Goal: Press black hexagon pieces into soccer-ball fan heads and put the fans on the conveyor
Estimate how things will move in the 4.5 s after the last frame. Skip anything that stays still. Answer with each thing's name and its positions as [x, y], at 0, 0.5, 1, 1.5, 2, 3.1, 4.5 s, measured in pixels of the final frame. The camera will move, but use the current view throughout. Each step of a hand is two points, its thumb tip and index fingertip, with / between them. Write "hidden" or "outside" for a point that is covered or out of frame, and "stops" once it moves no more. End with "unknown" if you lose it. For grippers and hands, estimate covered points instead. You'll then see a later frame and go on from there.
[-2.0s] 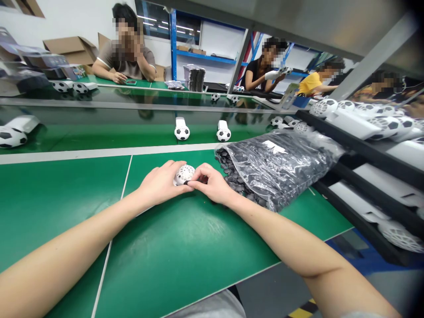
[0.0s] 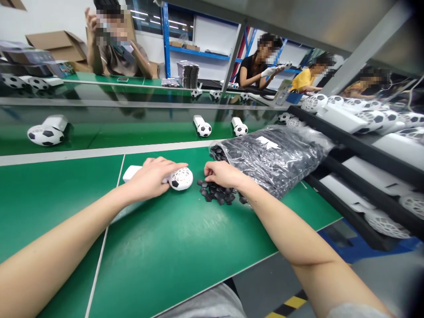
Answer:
black hexagon piece: [175, 184] [169, 177] [169, 177] [168, 178] [168, 180] [167, 180] hidden
left hand: [169, 181]/[187, 166] [163, 173]/[182, 162] [164, 177]/[182, 163] [181, 189]/[183, 163] [185, 186]/[184, 164] [186, 187]/[183, 165] [186, 190]/[183, 165]
right hand: [207, 179]/[205, 177] [201, 174]/[198, 177] [197, 171]/[194, 173] [194, 171]/[186, 174] [182, 180]/[176, 179] [181, 182]/[182, 176] [176, 183]/[182, 167]

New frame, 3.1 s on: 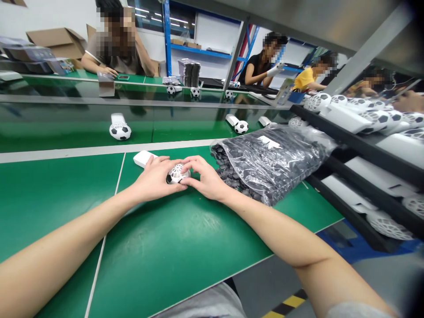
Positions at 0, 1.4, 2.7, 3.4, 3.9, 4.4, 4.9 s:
left hand: [187, 186]/[184, 164] [187, 189]/[184, 164] [177, 189]/[179, 162] unknown
right hand: [182, 181]/[183, 175] [177, 182]/[183, 166] [203, 177]/[204, 177] [198, 177]/[197, 174] [193, 173]/[186, 174] [183, 183]/[180, 182] [183, 184]/[185, 168]

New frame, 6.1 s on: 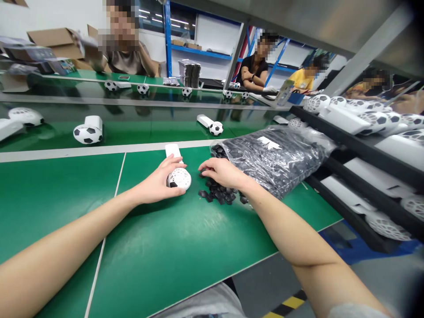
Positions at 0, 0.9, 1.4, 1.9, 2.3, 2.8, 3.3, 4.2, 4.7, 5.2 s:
white soccer-ball handheld fan: [177, 170] [178, 170] [179, 169] [176, 165] [181, 166] [181, 171] [183, 170] [176, 134] [146, 107] [159, 121]
white soccer-ball handheld fan: [16, 122] [16, 122] [16, 122] [16, 122] [16, 122] [16, 122] [16, 122] [16, 122] [16, 122] [127, 110]
left hand: [185, 192]/[187, 168] [187, 190]/[188, 170] [186, 189]/[189, 172] [181, 184]/[184, 166] [179, 187]/[185, 166] [177, 185]/[183, 166] [184, 183]/[186, 170] [170, 160]/[168, 146] [137, 119]/[132, 119] [128, 125]/[114, 123]
right hand: [204, 173]/[200, 172] [185, 184]/[187, 179] [182, 186]/[189, 175] [199, 176]/[196, 174] [205, 169]/[200, 167] [195, 171]/[193, 171] [184, 179]/[185, 180] unknown

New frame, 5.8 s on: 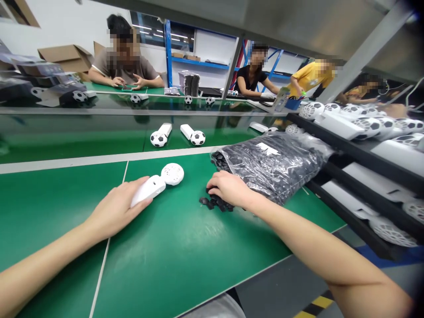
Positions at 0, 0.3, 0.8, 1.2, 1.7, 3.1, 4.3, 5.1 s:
white soccer-ball handheld fan: [156, 185] [157, 187] [162, 185] [167, 184] [168, 187] [174, 183] stops
black hexagon piece: hidden hidden hidden [189, 181] [182, 187] [179, 187] [177, 186] [175, 186]
left hand: [151, 198]/[150, 178] [175, 189]/[170, 162] [183, 189]/[178, 164] [185, 192]/[180, 166] [187, 192]/[183, 168] [172, 185]/[190, 171] [170, 181]/[189, 169] [192, 189]/[187, 171]
right hand: [210, 191]/[209, 191] [211, 194]/[210, 197] [206, 178]/[199, 177] [191, 181]/[190, 182] [185, 188]/[189, 184] [202, 203]/[202, 202] [200, 179]/[197, 180] [191, 185]/[187, 186]

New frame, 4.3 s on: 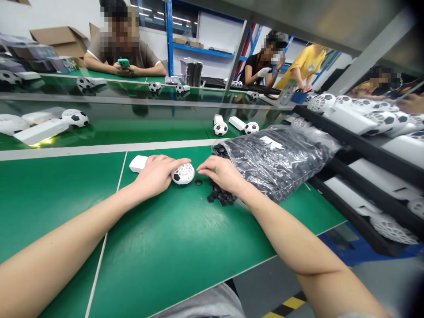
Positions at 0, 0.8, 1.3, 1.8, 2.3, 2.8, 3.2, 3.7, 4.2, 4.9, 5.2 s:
white soccer-ball handheld fan: [173, 172] [173, 170] [174, 170] [175, 169] [177, 169] [178, 168] [182, 169] [182, 169] [183, 166] [185, 164] [190, 167]
left hand: [169, 172]/[189, 161] [192, 182]/[187, 163] [191, 183]/[186, 164] [192, 182]/[186, 164] [191, 181]/[186, 164] [191, 187]/[192, 166] [183, 188]/[195, 170] [190, 188]/[196, 172] [189, 185]/[195, 173] [192, 184]/[184, 165] [183, 185]/[186, 166]
right hand: [200, 172]/[197, 172] [191, 177]/[187, 178] [190, 178]/[192, 173] [189, 179]/[189, 166] [189, 176]/[190, 167] [198, 188]/[197, 186] [199, 178]/[196, 178] [192, 182]/[191, 183] [188, 182]/[195, 180] [224, 171]/[223, 168] [215, 167]/[212, 168]

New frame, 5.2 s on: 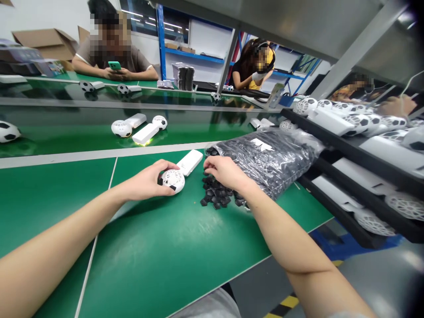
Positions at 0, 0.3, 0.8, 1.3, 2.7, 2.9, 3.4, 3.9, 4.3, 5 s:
white soccer-ball handheld fan: [182, 172] [181, 174] [180, 175] [180, 178] [137, 123] stops
white soccer-ball handheld fan: [129, 125] [129, 125] [129, 125] [129, 125] [174, 118] [175, 118] [174, 168] [168, 182] stops
left hand: [176, 191]/[178, 171] [174, 192]/[179, 172] [183, 188]/[181, 175] [181, 188]/[183, 176] [175, 133]/[175, 119] [174, 134]/[177, 126] [161, 184]/[181, 169] [178, 193]/[172, 169] [179, 193]/[176, 163] [181, 188]/[176, 169]
right hand: [208, 171]/[204, 171] [190, 180]/[184, 183] [183, 185]/[185, 182] [181, 186]/[187, 181] [210, 175]/[207, 178] [208, 175]/[204, 178] [202, 167]/[196, 167] [202, 174]/[198, 175] [183, 185]/[179, 185] [178, 184]/[177, 167]

